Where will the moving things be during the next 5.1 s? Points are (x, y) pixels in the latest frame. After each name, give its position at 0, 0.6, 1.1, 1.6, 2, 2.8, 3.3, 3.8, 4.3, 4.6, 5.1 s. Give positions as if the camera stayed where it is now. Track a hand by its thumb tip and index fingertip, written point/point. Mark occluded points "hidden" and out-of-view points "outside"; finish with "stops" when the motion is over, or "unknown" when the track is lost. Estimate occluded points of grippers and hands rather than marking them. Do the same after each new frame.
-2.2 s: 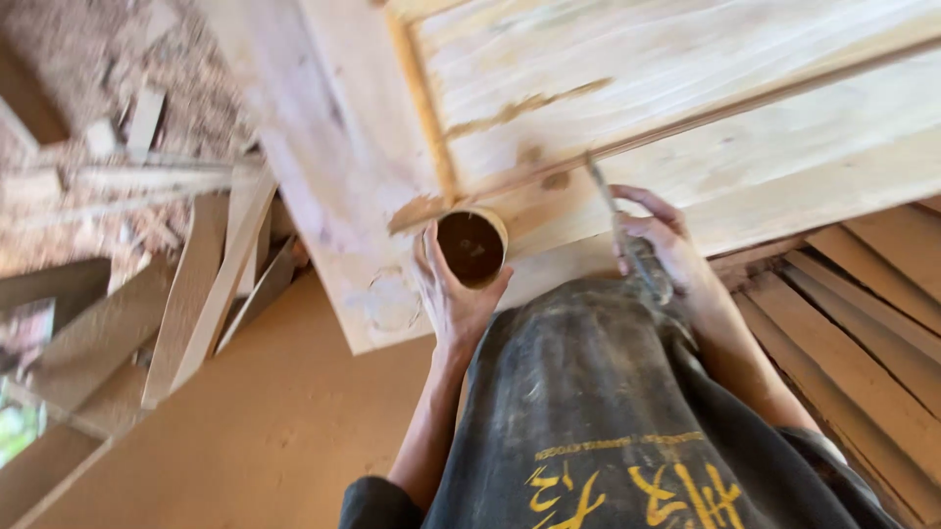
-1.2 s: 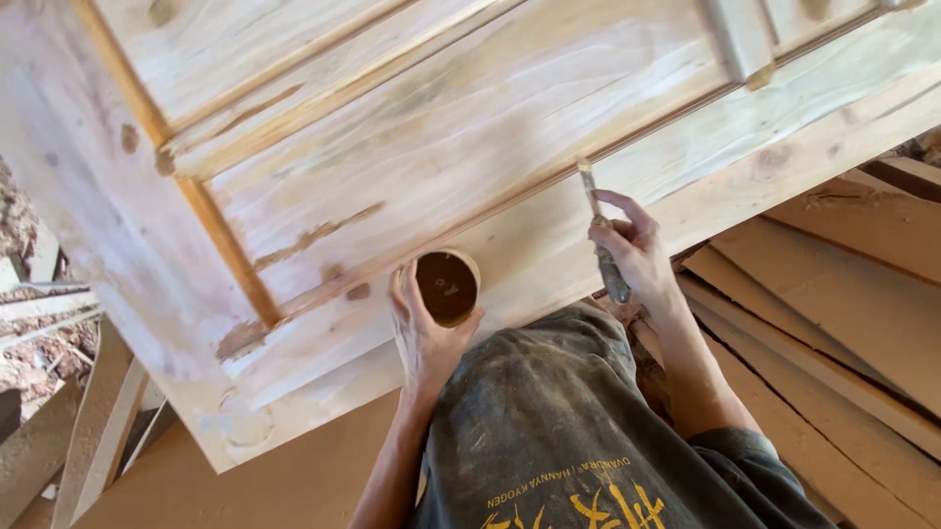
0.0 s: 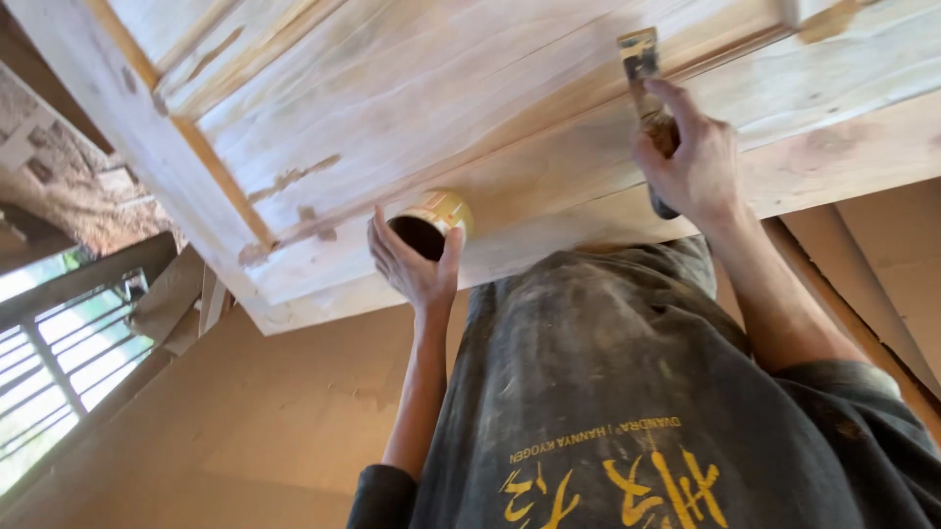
small can of brown wood filler: (428, 229) (420, 230) (418, 231) (418, 230) (420, 229) (421, 233) (420, 234) (415, 243) (445, 224) (440, 226) (444, 218)
putty knife with dark handle: (653, 121) (509, 148) (512, 142) (520, 139) (527, 136) (539, 133) (558, 122) (543, 164) (468, 224) (456, 211) (492, 239)
left hand: (456, 229)/(377, 209) (449, 230)/(373, 213) (450, 229)/(373, 214) (449, 230)/(374, 215) (451, 230)/(377, 214) (452, 232)/(377, 216) (452, 233)/(377, 216) (461, 271)/(367, 245) (494, 246)/(408, 215) (485, 252)/(402, 216) (484, 241)/(400, 210)
right hand: (646, 127)/(649, 85) (502, 159)/(499, 112) (503, 155)/(501, 111) (513, 152)/(509, 108) (521, 150)/(517, 105) (529, 148)/(527, 101) (552, 137)/(548, 87) (529, 189)/(518, 135) (494, 240)/(487, 227) (475, 227)/(472, 214) (487, 235)/(477, 226)

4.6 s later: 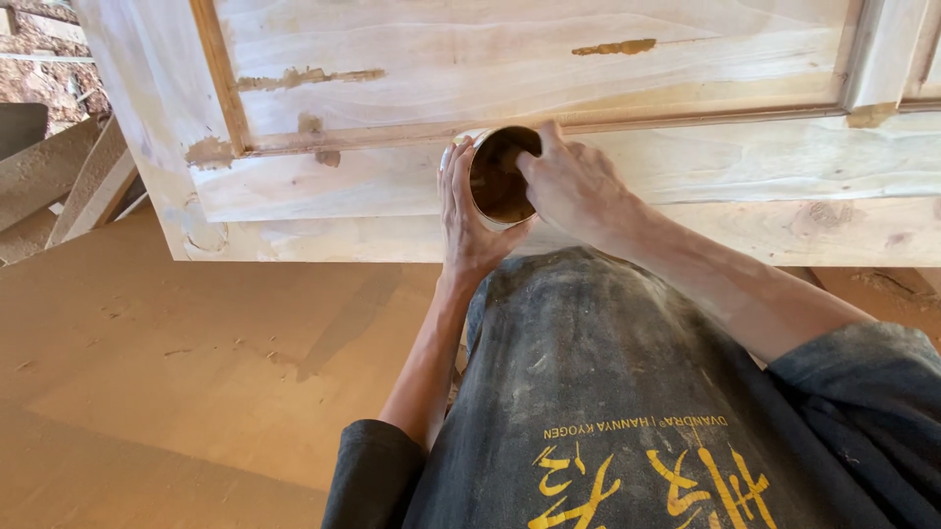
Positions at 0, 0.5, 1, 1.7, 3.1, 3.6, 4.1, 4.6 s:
small can of brown wood filler: (503, 173) (513, 166) (489, 171) (480, 179) (474, 185) stops
putty knife with dark handle: (518, 166) (579, 195) (676, 153) (661, 116) (710, 119) (716, 116) (660, 121) (631, 114)
left hand: (532, 217)/(473, 148) (537, 205)/(476, 139) (527, 209)/(443, 160) (518, 211)/(428, 168) (507, 218)/(418, 175) stops
right hand: (535, 187)/(530, 175) (581, 188)/(562, 179) (666, 158)/(669, 129) (648, 131)/(666, 85) (702, 136)/(713, 94) (707, 129)/(725, 96) (649, 126)/(663, 93) (620, 116)/(630, 91)

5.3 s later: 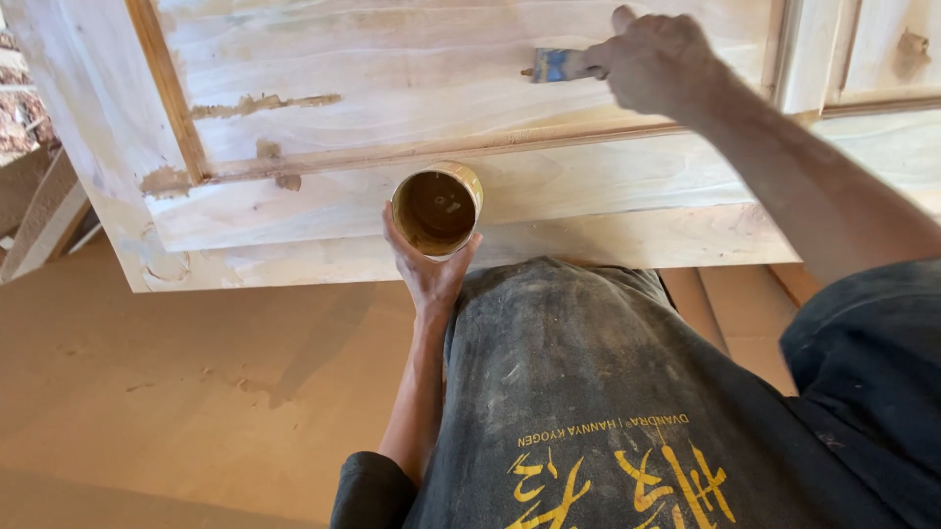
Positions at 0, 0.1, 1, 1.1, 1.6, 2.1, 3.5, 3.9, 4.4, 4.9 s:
small can of brown wood filler: (437, 209) (436, 210) (444, 213) (448, 219) (473, 217) (465, 208) (881, 245) outside outside outside
putty knife with dark handle: (600, 65) (620, 59) (706, 213) (680, 223) (625, 303) (600, 284) (916, 395) outside outside outside
left hand: (474, 236)/(385, 203) (472, 236)/(384, 206) (475, 243)/(411, 184) (480, 244)/(420, 185) (494, 256)/(465, 181) (478, 247)/(453, 171) (856, 290)/(916, 192) outside outside outside
right hand: (608, 77)/(564, 68) (644, 65)/(592, 63) (708, 218)/(707, 191) (686, 234)/(683, 202) (631, 316)/(636, 286) (607, 298)/(609, 275) (922, 413)/(929, 380) outside outside outside

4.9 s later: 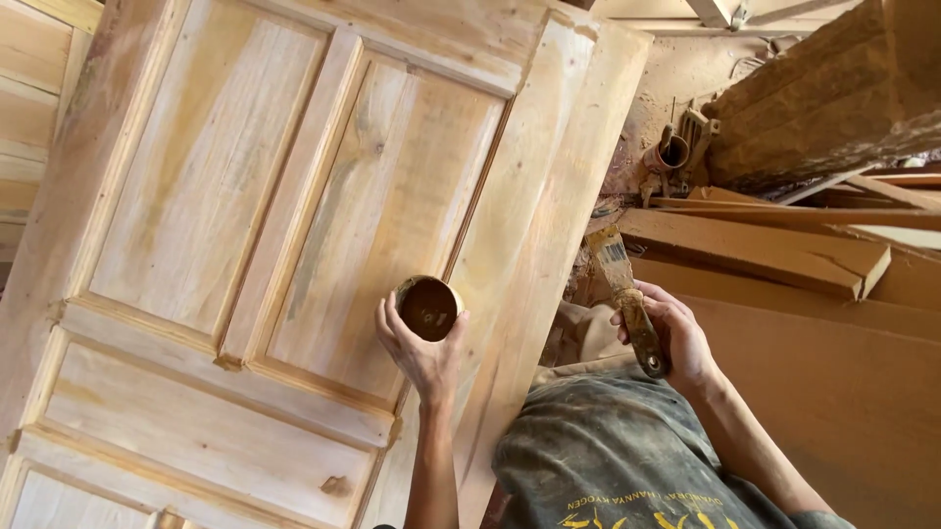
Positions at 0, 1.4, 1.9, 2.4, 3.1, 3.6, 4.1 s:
small can of brown wood filler: (428, 309) (490, 41) (495, 55) (583, 19) outside outside outside
putty knife with dark handle: (629, 300) outside outside outside outside outside outside
left hand: (466, 317)/(391, 295) (513, 32)/(447, 58) (519, 30)/(465, 78) outside/(570, 59) outside/(542, 10) outside outside
right hand: (648, 304)/(625, 284) outside outside outside outside outside outside

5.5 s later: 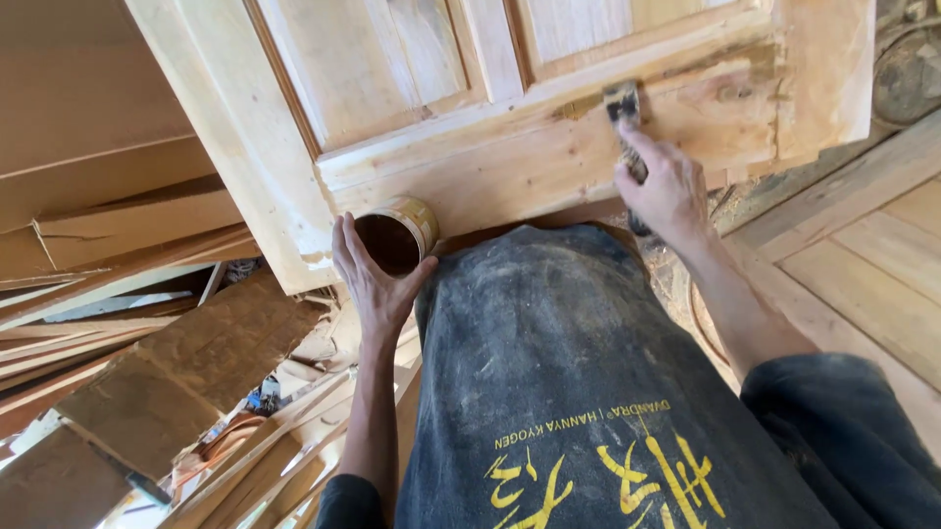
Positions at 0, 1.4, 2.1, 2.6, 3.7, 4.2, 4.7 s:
small can of brown wood filler: (393, 238) (338, 228) (359, 222) (458, 202) (507, 200) (508, 201) (376, 272)
putty knife with dark handle: (632, 159) (555, 164) (499, 209) (676, 153) (680, 149) (669, 151) (580, 167)
left hand: (441, 262)/(346, 212) (366, 270)/(321, 196) (390, 263)/(338, 183) (509, 221)/(416, 182) (550, 211)/(459, 179) (551, 221)/(451, 180) (420, 287)/(324, 269)
right hand: (616, 168)/(615, 131) (541, 164)/(571, 135) (484, 204)/(495, 166) (658, 171)/(658, 114) (671, 169)/(668, 121) (654, 163)/(655, 115) (566, 170)/(577, 131)

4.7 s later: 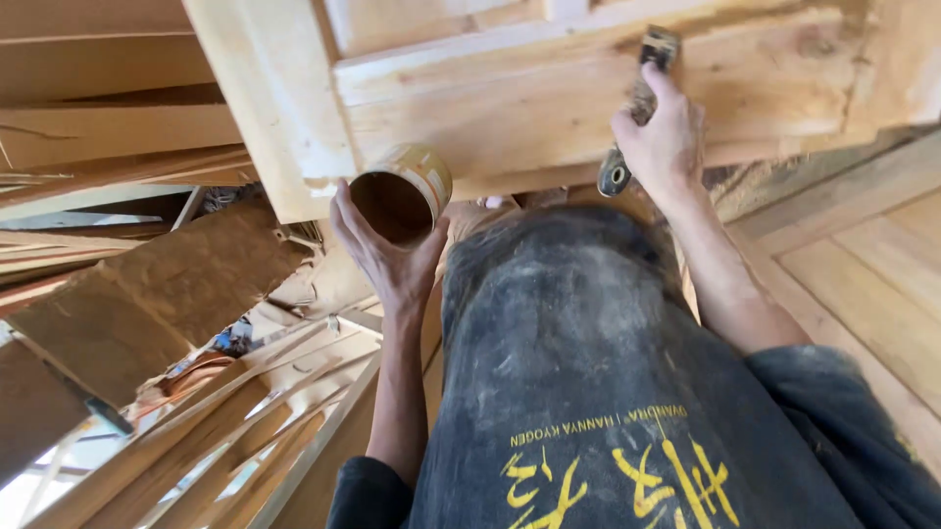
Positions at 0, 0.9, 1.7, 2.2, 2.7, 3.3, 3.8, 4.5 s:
small can of brown wood filler: (398, 197) (270, 243) (315, 201) (353, 198) (461, 169) (615, 181) (673, 168) (694, 169)
putty knife with dark handle: (638, 110) (419, 185) (426, 182) (488, 210) (575, 215) hidden hidden (810, 189)
left hand: (443, 221)/(341, 184) (317, 247)/(217, 247) (359, 219)/(260, 183) (397, 225)/(310, 170) (494, 212)/(433, 125) (654, 212)/(610, 143) (693, 203)/(682, 136) (715, 204)/(658, 134)
right hand: (624, 110)/(642, 68) (408, 194)/(406, 146) (408, 197)/(408, 146) (485, 222)/(496, 185) (564, 233)/(568, 191) (651, 192)/(633, 176) (716, 199)/(709, 179) (853, 193)/(801, 170)

